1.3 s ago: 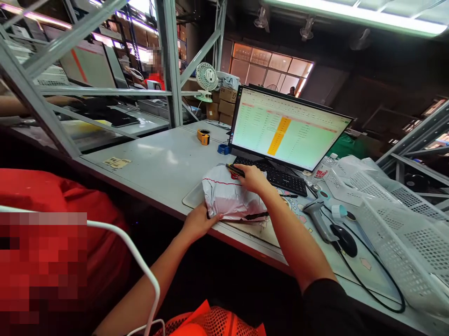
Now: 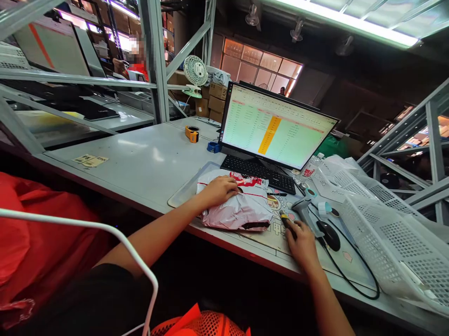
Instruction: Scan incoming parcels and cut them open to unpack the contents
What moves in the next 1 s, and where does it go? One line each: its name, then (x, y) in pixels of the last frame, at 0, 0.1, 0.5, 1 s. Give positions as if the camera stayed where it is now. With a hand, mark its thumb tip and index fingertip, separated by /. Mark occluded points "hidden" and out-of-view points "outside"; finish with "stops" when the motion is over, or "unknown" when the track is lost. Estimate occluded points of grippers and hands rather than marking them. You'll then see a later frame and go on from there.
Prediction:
bulky white plastic mailer: (235, 203) (235, 204) (229, 207) (221, 227)
black and yellow utility knife: (289, 227) (294, 237) (294, 237) hidden
left hand: (237, 193)/(238, 193) (236, 191)/(235, 193) (232, 192)/(225, 201) (204, 245)/(198, 258)
right hand: (288, 227)/(286, 218) (284, 205)/(281, 198) (226, 176)/(232, 174) (227, 176)/(234, 182)

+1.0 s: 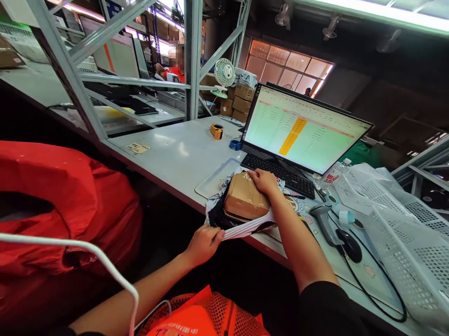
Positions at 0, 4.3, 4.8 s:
brown cardboard box: (246, 197) hidden (235, 166)

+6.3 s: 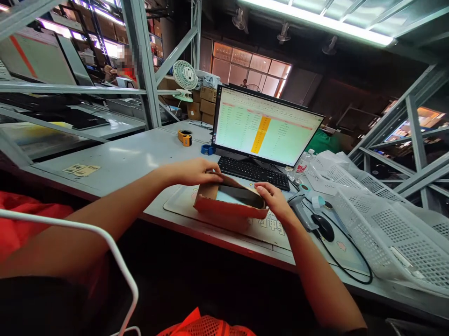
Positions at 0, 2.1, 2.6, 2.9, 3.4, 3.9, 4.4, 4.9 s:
brown cardboard box: (232, 199) outside hidden hidden hidden hidden hidden hidden
pale blue and pink product box: (232, 196) hidden hidden hidden (243, 196) (235, 209) (237, 212) (231, 213)
grey barcode scanner: (302, 212) (302, 212) (302, 212) (302, 212) (299, 209) (299, 198) (252, 178) (281, 194)

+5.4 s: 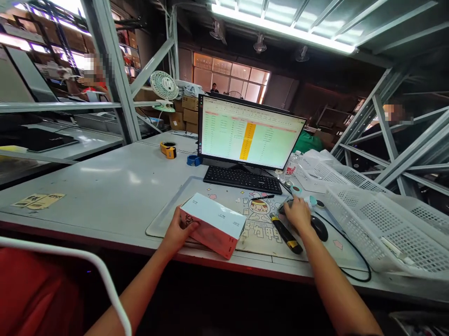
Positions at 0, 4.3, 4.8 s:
grey barcode scanner: (289, 207) (294, 217) (294, 217)

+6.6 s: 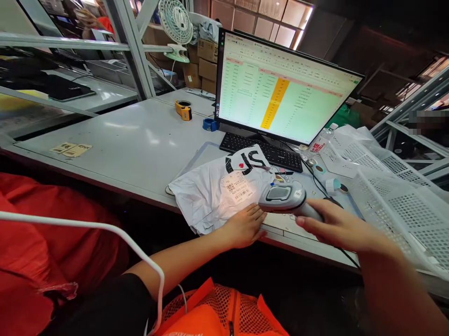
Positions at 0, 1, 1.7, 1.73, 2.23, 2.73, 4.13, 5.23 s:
black and yellow utility knife: (299, 213) (299, 213) (297, 210) (297, 210) (295, 208) (306, 203) (300, 214) (300, 214)
grey barcode scanner: (289, 200) (311, 197) stops
flat white plastic mailer with QR codes: (221, 191) (222, 192) (221, 193) (221, 193) (220, 193) (222, 188) (237, 211) (242, 243)
left hand: (267, 234)/(270, 215) (246, 215)/(252, 193) (246, 215)/(252, 193) (246, 215)/(252, 193) (238, 201)/(243, 184) (216, 177)/(215, 167) (245, 196)/(246, 197) (256, 226)/(243, 231)
right hand: (298, 220)/(299, 221) (301, 164)/(303, 157) (276, 160)/(280, 155) (274, 160)/(279, 154) (291, 209)/(291, 198) (316, 205)/(312, 194) (263, 186)/(257, 177) (238, 204)/(235, 183)

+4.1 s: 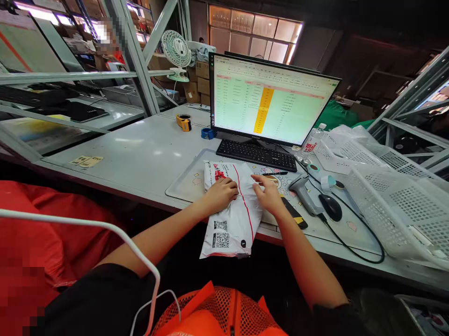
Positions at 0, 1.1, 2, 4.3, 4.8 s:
flat white plastic mailer with QR codes: (232, 209) (234, 237) (221, 229) hidden hidden
cream and clear plastic pouch: hidden hidden (209, 207) hidden (210, 183)
left hand: (238, 194)/(239, 196) (244, 217)/(232, 224) (188, 208)/(187, 196) unknown
right hand: (254, 184)/(249, 176) (231, 202)/(229, 183) (240, 185)/(233, 174) unknown

